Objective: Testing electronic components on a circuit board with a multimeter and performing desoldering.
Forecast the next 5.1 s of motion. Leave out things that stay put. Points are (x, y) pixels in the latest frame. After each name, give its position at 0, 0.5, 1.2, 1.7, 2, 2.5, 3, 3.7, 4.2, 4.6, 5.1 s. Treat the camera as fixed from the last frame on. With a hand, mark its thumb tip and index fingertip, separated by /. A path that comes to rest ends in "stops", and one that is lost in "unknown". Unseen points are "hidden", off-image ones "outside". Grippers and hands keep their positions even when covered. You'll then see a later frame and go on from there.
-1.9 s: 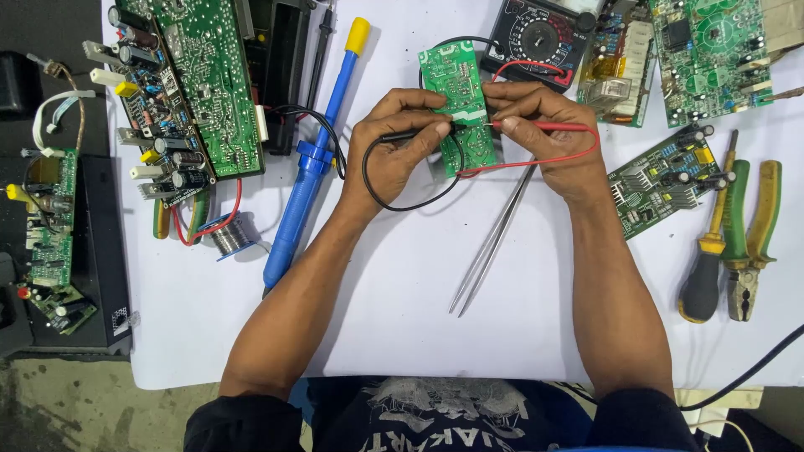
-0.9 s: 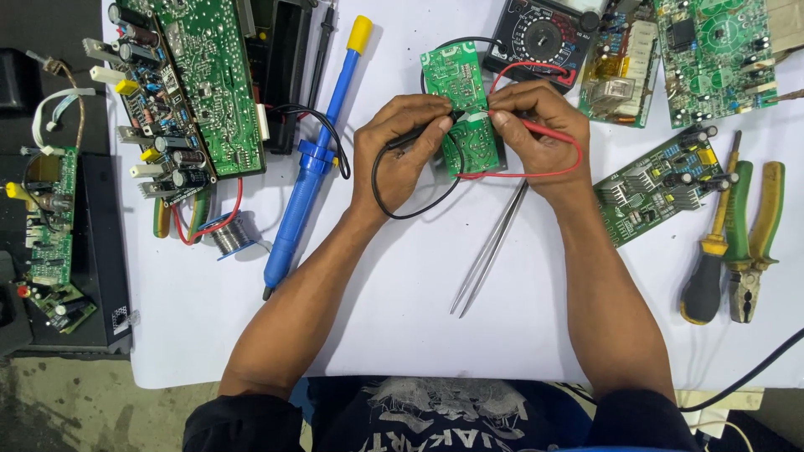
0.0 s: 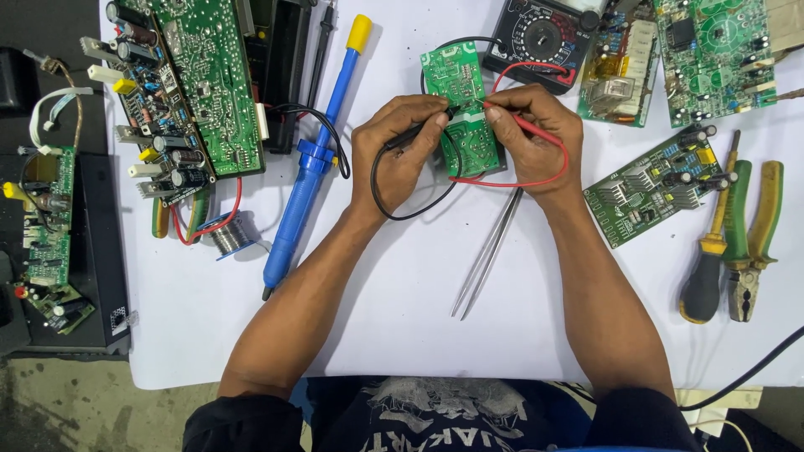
small green circuit board with white stripe: (461, 109) (463, 114) (461, 115) (463, 119) (461, 119) (460, 125) (461, 126) (460, 125) (459, 123) (459, 126) (459, 133)
red multimeter probe: (523, 123) (516, 124) (504, 125) (505, 126) (499, 128) (496, 133) (499, 134) (499, 136) (497, 133) (496, 134) (498, 144)
left hand: (442, 120)/(446, 110) (442, 118)/(445, 111) (442, 119)/(444, 108) (437, 120)/(441, 112) (434, 118)/(439, 114) (426, 119)/(431, 127) (431, 120)/(435, 113) (433, 123)/(436, 115) (431, 121)/(433, 115) (435, 121)/(435, 114) (438, 129)/(436, 122)
right hand: (490, 110)/(490, 98) (486, 109)/(489, 100) (483, 116)/(483, 98) (483, 116)/(482, 98) (478, 120)/(476, 103) (479, 121)/(474, 106) (478, 121)/(476, 107) (480, 122)/(477, 109) (477, 120)/(475, 108) (477, 122)/(477, 106) (475, 130)/(477, 116)

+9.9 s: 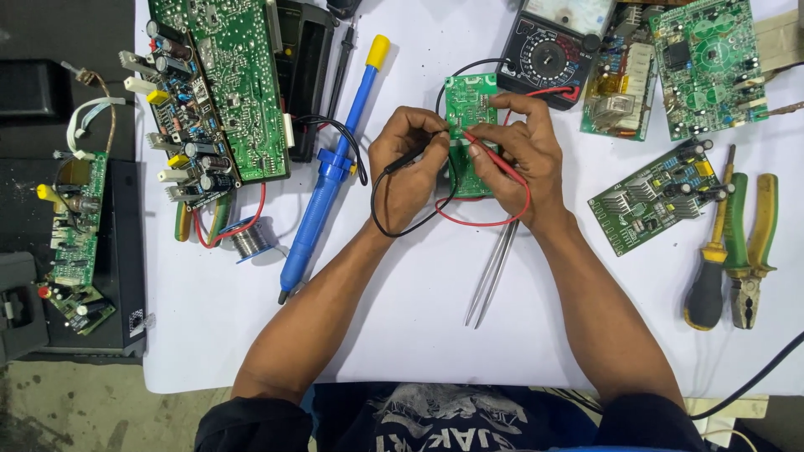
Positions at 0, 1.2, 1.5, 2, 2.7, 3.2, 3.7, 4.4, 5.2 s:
black multimeter probe: (412, 153) (410, 154) (415, 158) (417, 154) (427, 158) stops
red multimeter probe: (492, 154) (499, 151) (499, 152) (506, 148) (513, 144) stops
left hand: (443, 134)/(440, 130) (444, 134)/(443, 131) (444, 137)/(441, 133) (449, 135)/(447, 130) (460, 139)/(460, 133) (467, 139)/(467, 134) (471, 139)/(471, 132) (465, 136)/(467, 131) (462, 139)/(463, 135)
right hand: (474, 144)/(473, 129) (477, 139)/(474, 130) (476, 138)/(473, 130) (486, 133)/(486, 124) (496, 130)/(495, 121) (495, 130)/(496, 123) (495, 128)/(495, 121) (495, 131)/(494, 122) (493, 128)/(495, 115)

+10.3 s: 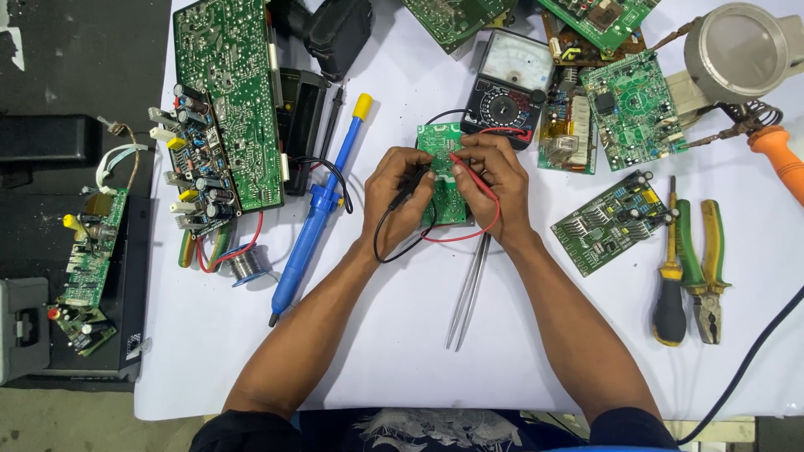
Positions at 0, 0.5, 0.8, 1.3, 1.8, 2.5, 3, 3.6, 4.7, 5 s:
black multimeter probe: (408, 187) (405, 183) (405, 184) (399, 185) (400, 184) (394, 182) (390, 179) (394, 180) stops
red multimeter probe: (474, 176) (491, 178) (497, 177) (499, 178) (494, 180) (493, 177) (487, 182) (489, 177) stops
left hand: (428, 170)/(430, 160) (431, 168)/(430, 160) (438, 174)/(438, 169) (433, 176)/(434, 173) (436, 178)/(437, 175) (431, 176)/(433, 174) (425, 172)/(426, 176) (427, 171)/(429, 173) stops
right hand: (456, 165)/(456, 153) (469, 165)/(467, 161) (472, 170)/(471, 168) (477, 173)/(472, 170) (474, 176)/(467, 174) (471, 174)/(467, 171) (465, 178)/(460, 175) (467, 173)/(464, 168) stops

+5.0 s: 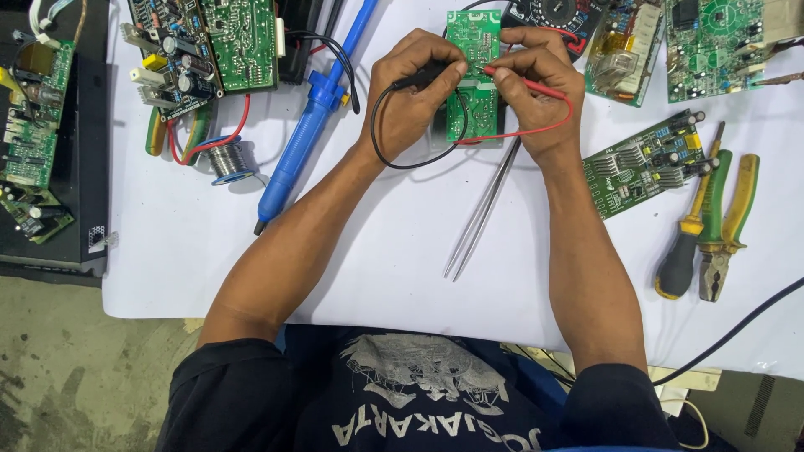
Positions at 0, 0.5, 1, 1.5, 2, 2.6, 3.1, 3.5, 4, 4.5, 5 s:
red multimeter probe: (525, 83) (532, 81) (531, 82) (527, 80) (525, 75) (523, 77) (515, 83) (506, 79) (525, 86) (531, 83) (535, 84)

